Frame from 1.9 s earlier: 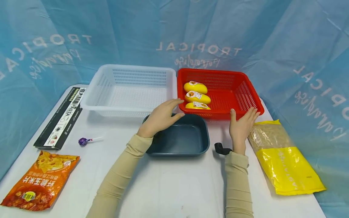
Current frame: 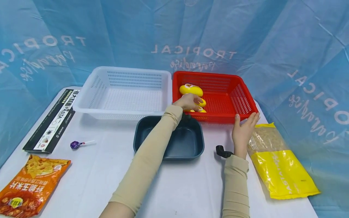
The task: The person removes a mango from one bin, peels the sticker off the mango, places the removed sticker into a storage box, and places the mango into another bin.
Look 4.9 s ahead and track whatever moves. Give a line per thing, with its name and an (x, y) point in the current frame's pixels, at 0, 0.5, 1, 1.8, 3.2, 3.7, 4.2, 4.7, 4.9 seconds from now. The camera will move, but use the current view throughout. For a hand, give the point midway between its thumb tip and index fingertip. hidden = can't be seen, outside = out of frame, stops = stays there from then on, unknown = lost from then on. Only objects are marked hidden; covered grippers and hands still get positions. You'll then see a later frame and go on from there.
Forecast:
yellow mango: (196, 110) (198, 110) (201, 110) (192, 103) (163, 146) (170, 168) (171, 183) stops
white and orange fruit sticker: (198, 109) (199, 108) (199, 107) (188, 99) (161, 143) (168, 165) (170, 180) stops
left hand: (197, 107) (196, 109) (197, 108) (189, 103) (162, 147) (168, 169) (170, 183) stops
right hand: (243, 113) (242, 113) (242, 113) (243, 113) (232, 106) (215, 109) (192, 121) (184, 136) (180, 145)

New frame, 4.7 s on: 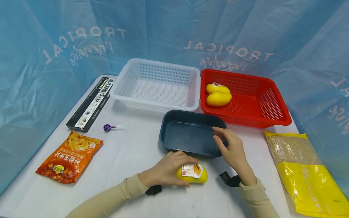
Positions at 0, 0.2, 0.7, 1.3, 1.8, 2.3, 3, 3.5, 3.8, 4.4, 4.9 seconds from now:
white and orange fruit sticker: (192, 171) (191, 171) (188, 166) (184, 169) (185, 170) (185, 171) (184, 170) (186, 169) (188, 169) (232, 141) (223, 120)
left hand: (190, 174) (190, 173) (186, 170) (181, 171) stops
right hand: (209, 133) (205, 141) (194, 155) (187, 165) (188, 164) (193, 166) (186, 166) (189, 160) (191, 160) (230, 129) (224, 110)

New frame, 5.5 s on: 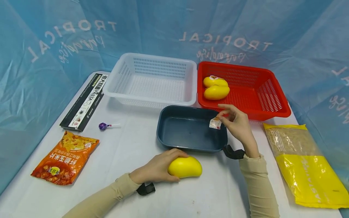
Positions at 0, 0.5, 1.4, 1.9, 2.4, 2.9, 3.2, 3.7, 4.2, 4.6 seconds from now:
white and orange fruit sticker: (216, 123) (213, 123) (202, 128) stops
right hand: (214, 112) (207, 117) (194, 126) (194, 126) (195, 126) (194, 135) (193, 142) (185, 152) (175, 162) (174, 164)

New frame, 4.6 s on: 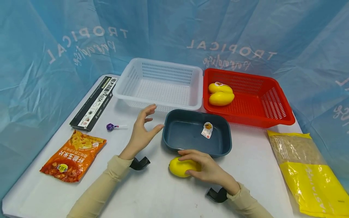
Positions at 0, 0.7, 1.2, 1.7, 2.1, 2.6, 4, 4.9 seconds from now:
yellow mango: (184, 167) (184, 169) (183, 170) (183, 170) (184, 169) (185, 168) (184, 160) (188, 119)
left hand: (156, 116) (142, 95) (127, 89) (124, 90) (121, 92) stops
right hand: (178, 167) (175, 168) (174, 170) (174, 170) (177, 169) (178, 169) (177, 161) (184, 120)

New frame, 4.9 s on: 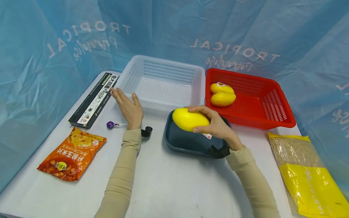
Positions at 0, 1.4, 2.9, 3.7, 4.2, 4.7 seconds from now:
yellow mango: (191, 120) (186, 96) (178, 97) (175, 99) (177, 98) (181, 99)
right hand: (186, 120) (180, 93) (170, 96) (171, 99) (172, 98) (182, 104)

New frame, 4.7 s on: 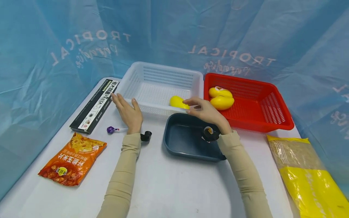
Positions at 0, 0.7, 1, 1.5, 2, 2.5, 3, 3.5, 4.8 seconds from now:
right hand: (181, 108) (199, 115) (204, 118) (214, 115) (240, 107) (263, 111) (277, 117) (276, 120) (282, 122)

